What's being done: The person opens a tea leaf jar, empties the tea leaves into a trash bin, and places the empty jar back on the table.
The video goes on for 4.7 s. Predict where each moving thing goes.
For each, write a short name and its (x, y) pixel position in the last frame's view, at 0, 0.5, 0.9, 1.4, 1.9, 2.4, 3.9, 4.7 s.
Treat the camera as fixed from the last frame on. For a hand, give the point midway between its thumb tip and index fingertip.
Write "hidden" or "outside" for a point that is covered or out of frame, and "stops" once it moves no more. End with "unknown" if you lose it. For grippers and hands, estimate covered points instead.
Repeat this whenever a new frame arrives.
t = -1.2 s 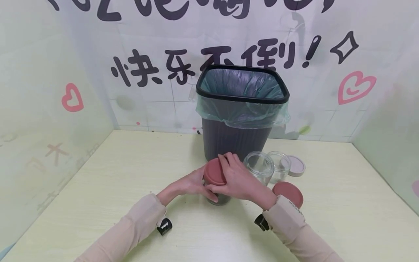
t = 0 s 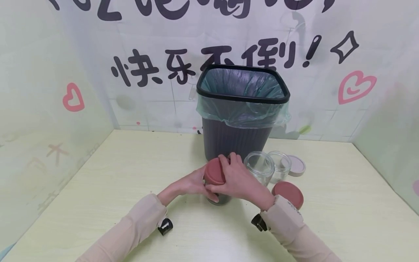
clear tea leaf jar: (217, 191) (218, 190) (219, 190) (219, 187) (220, 183) (220, 183) (221, 184) (213, 180)
round red lid: (217, 171) (218, 171) (218, 169) (222, 166) (252, 181) (261, 206) (277, 202) (279, 200)
round red lid: (288, 195) (288, 195) (288, 195) (288, 195) (288, 195) (288, 195) (303, 191) (305, 190)
right hand: (209, 172) (210, 171) (210, 170) (214, 167) (240, 184) (251, 208) (263, 198) (269, 186)

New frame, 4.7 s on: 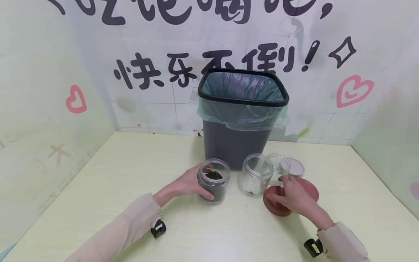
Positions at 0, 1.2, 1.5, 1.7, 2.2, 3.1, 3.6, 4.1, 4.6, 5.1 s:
clear tea leaf jar: (213, 181) (169, 109) (174, 85) (180, 73) (201, 55) (219, 62) (220, 62) (221, 59) (224, 54) (227, 57)
left hand: (208, 181) (164, 108) (167, 86) (172, 75) (194, 56) (212, 62) (215, 62) (221, 58) (226, 55) (229, 58)
right hand: (268, 188) (282, 96) (275, 89) (273, 88) (268, 92) stops

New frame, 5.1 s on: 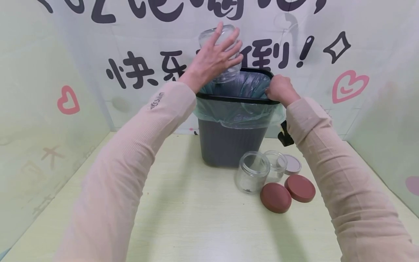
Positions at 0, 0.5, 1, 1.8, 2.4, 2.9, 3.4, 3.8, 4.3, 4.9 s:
clear tea leaf jar: (220, 54) (227, 62) (231, 67) (227, 67) (231, 67) (224, 59) (221, 53) (212, 49) (182, 53) (167, 89)
left hand: (223, 55) (224, 67) (228, 70) (225, 68) (227, 73) (221, 64) (224, 53) (205, 46) (179, 54) (163, 87)

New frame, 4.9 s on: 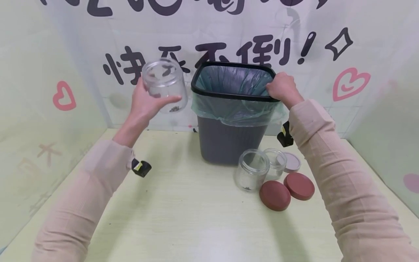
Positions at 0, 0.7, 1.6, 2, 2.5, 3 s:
clear tea leaf jar: (166, 86) (177, 140) (203, 167) (212, 171) (217, 171) (221, 170)
left hand: (161, 84) (172, 139) (197, 166) (204, 170) (209, 170) (212, 170)

